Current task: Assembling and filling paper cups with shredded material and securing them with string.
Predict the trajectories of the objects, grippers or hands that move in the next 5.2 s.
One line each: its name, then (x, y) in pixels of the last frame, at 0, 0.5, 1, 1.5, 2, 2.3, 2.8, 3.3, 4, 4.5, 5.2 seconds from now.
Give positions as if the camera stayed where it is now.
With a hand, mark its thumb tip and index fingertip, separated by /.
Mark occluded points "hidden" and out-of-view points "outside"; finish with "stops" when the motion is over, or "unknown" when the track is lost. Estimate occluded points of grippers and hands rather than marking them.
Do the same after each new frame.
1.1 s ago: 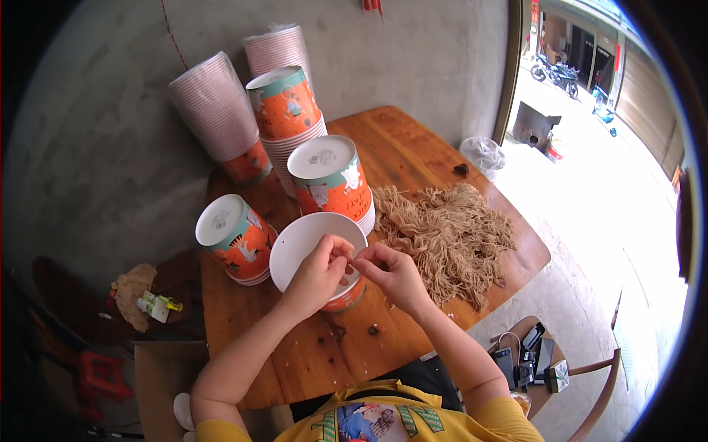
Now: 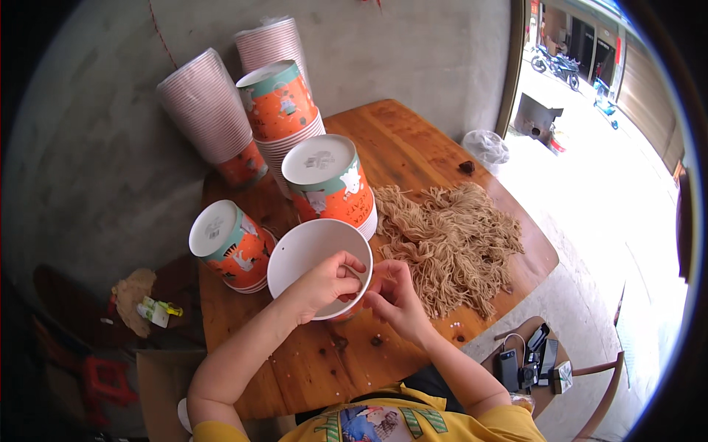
orange paper cup with white interior: (320, 270) (322, 270) (326, 266) (324, 264) (327, 264) (329, 267) (333, 279) stops
piece of tan string: (360, 278) (364, 294) (349, 272) (362, 281) (369, 272) (363, 262) (380, 276) (378, 280) (386, 288) stops
left hand: (361, 282)/(363, 271) (361, 295)/(362, 284) (323, 268)/(319, 262) (364, 270)/(368, 286) (371, 267)/(375, 271) (360, 260)/(366, 261) (377, 278)/(379, 281) (379, 291)/(387, 293) (380, 282)/(388, 286) (378, 283)/(385, 286) (376, 293)/(376, 282)
right hand: (367, 294)/(376, 269) (379, 302)/(387, 272) (378, 299)/(367, 286) (373, 292)/(368, 279) (375, 287)/(380, 256) (380, 288)/(384, 257) (392, 269)/(384, 266) (394, 268)/(384, 269) (391, 295)/(399, 289) (384, 299)/(392, 295) (391, 294)/(393, 282)

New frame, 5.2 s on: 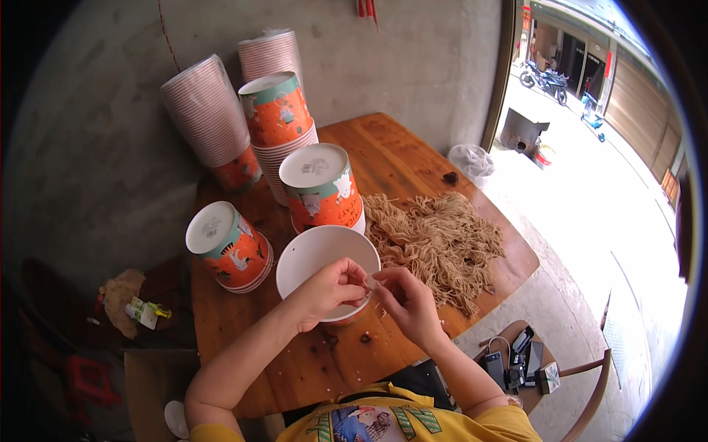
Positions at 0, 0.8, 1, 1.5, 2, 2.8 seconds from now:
left hand: (365, 290)/(365, 280) (369, 283)/(367, 282) (368, 282)/(369, 280) (366, 281)/(364, 278) (364, 279)/(362, 275) (382, 302)/(371, 256)
right hand: (379, 291)/(381, 280) (367, 298)/(378, 287) (359, 302)/(370, 293) (379, 290)/(385, 279) (371, 287)/(379, 282) (369, 283)/(373, 285)

